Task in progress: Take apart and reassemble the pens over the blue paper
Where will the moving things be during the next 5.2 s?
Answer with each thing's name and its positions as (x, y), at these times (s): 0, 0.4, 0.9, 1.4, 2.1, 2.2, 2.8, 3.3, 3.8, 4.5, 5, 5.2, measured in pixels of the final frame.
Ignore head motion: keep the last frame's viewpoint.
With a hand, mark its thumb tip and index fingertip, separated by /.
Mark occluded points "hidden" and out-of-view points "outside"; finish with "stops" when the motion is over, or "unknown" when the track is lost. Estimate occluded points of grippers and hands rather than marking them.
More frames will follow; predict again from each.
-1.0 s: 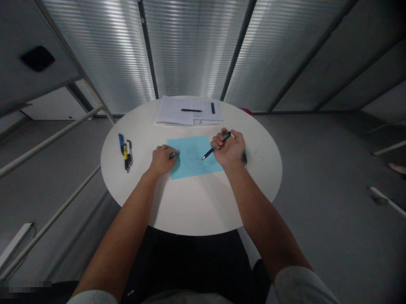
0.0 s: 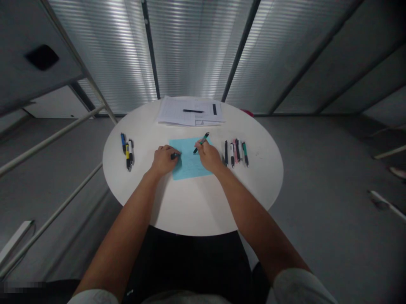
green pen with black grip: (201, 143) (220, 141) (221, 143) (217, 142) hidden hidden hidden (222, 143) stops
white pen with black grip: (131, 152) (131, 152) (131, 152) (131, 152) (131, 152) (131, 151) (162, 144) (190, 146) stops
left hand: (175, 158)/(180, 154) (176, 157)/(179, 154) (176, 157)/(179, 154) (176, 157)/(179, 154) (159, 149)/(155, 143) (158, 151)/(153, 146) (159, 150)/(163, 142) (180, 149)/(178, 144) (174, 144)/(173, 142) stops
right hand: (195, 145)/(195, 146) (218, 135)/(215, 137) (225, 124)/(214, 136) (221, 148)/(214, 143) (215, 145)/(212, 145) (213, 146)/(211, 146) (208, 145)/(206, 143) (204, 137)/(200, 144) (206, 138)/(202, 141) (204, 143)/(202, 140) (201, 140)/(202, 143) (201, 140)/(202, 141)

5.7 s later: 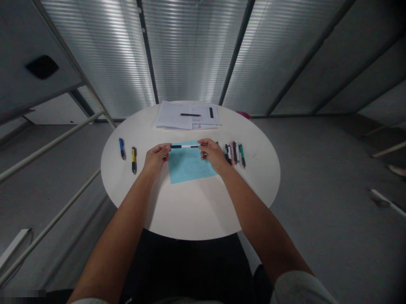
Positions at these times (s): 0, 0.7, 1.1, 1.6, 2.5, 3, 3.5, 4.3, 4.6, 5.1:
white pen with black grip: (186, 146) (188, 150) (188, 148) (188, 149) (189, 154) (196, 150) (211, 139) (210, 140) (202, 150) (200, 150)
left hand: (170, 148)/(170, 146) (173, 149)/(172, 147) (172, 148)/(172, 148) (172, 149)/(172, 148) (172, 150)/(172, 150) (181, 161)/(179, 154) (177, 157)/(177, 158) (174, 155)/(174, 157) (173, 155)/(174, 157) (179, 158)/(180, 158)
right hand: (199, 147)/(199, 143) (198, 142)/(199, 153) (199, 143)/(198, 147) (198, 147)/(196, 145) (192, 154)/(193, 152) (201, 149)/(203, 144) (218, 133)/(220, 131) (216, 133)/(220, 130) (207, 153)/(204, 152) (196, 152)/(197, 156)

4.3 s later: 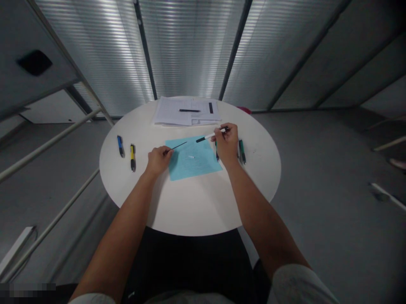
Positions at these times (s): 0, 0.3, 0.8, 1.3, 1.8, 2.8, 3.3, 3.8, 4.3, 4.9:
white pen with black grip: (210, 136) (202, 146) (200, 146) (200, 147) (201, 148) (199, 148) (200, 140) (207, 141) (191, 149) (188, 149)
thin ink refill: (177, 147) (179, 146) (186, 151) stops
left hand: (174, 152)/(174, 154) (173, 152)/(174, 153) (179, 154)/(180, 154) (174, 156)/(178, 147) (175, 157)/(179, 150) (156, 143)/(158, 139) (179, 155)/(183, 149) (185, 153)/(186, 154) (177, 144)/(174, 144) (185, 149)/(184, 148)
right hand: (217, 129)/(221, 126) (208, 149)/(204, 148) (196, 148)/(197, 152) (198, 152)/(196, 151) (205, 146)/(202, 145) (199, 151)/(201, 150) (200, 143)/(200, 139) (205, 141)/(201, 139) (190, 149)/(193, 155) (187, 150)/(189, 157)

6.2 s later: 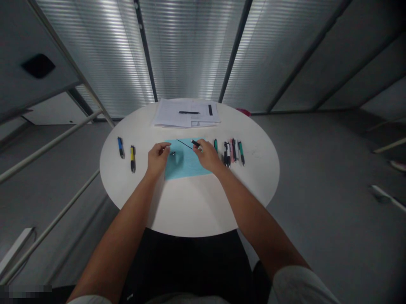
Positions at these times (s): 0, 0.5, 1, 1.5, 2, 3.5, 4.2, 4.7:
white pen with black grip: (199, 147) (194, 149) (192, 151) (193, 148) (199, 145) (192, 153) (191, 151) (194, 150)
thin ink refill: (187, 145) (163, 142) (164, 143) (183, 140) (193, 135) hidden hidden hidden
left hand: (169, 148)/(171, 145) (165, 140)/(167, 143) (167, 140)/(169, 144) (180, 154)/(181, 148) (175, 155)/(175, 153) (175, 146)/(174, 147) (179, 152)/(179, 149) (178, 152)/(178, 153)
right hand: (194, 150)/(193, 147) (189, 149)/(186, 148) (187, 152)/(184, 149) (189, 148)/(186, 147) (194, 144)/(192, 142) (187, 155)/(184, 152) (186, 152)/(184, 150) (189, 150)/(187, 147)

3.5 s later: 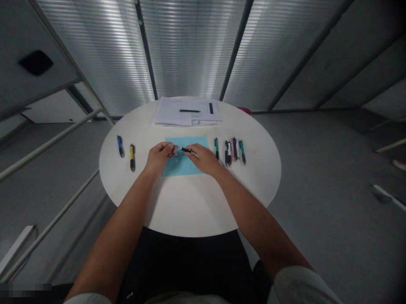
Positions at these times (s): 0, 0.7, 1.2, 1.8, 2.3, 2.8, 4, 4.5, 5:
white pen with black grip: (192, 152) (191, 150) (194, 149) (192, 152) (192, 153) (191, 156) (191, 149) (194, 148) (190, 129)
left hand: (174, 145)/(174, 146) (179, 150)/(179, 148) (177, 151)/(177, 151) (180, 153)/(177, 149) (182, 157)/(178, 156) (182, 158)/(178, 156) (179, 154)/(176, 153) (183, 155)/(180, 155) (175, 160)/(172, 152)
right hand: (187, 154)/(183, 151) (185, 151)/(184, 149) (189, 149)/(187, 146) (187, 153)/(184, 151) (191, 154)/(184, 151) (193, 157)/(189, 157) (202, 134)/(208, 150) (215, 126)/(207, 136) (200, 103)/(195, 114)

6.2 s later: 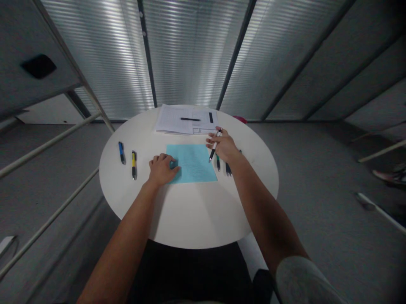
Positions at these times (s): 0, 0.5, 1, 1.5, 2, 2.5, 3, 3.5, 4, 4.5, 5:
white pen with black grip: (214, 146) (218, 154) (220, 155) stops
yellow pen with black grip: (134, 164) (134, 164) (148, 156) (191, 155) (188, 155) (187, 154) (187, 153) (190, 154) (190, 157) (189, 151) (189, 157)
left hand: (178, 168)/(175, 162) (174, 164)/(173, 160) (149, 158)/(150, 153) (180, 157)/(179, 158) (173, 152)/(172, 153) (171, 151)/(171, 155) (171, 150)/(171, 152) (174, 153)/(173, 154) stops
right hand: (211, 137)/(215, 127) (218, 156)/(212, 158) (206, 152)/(201, 153) (202, 145)/(203, 151) (205, 146)/(201, 152) (203, 149)/(203, 149) (200, 150)/(202, 148) (201, 149)/(202, 157) (201, 152)/(198, 155) (199, 156)/(199, 149) (199, 152)/(198, 155)

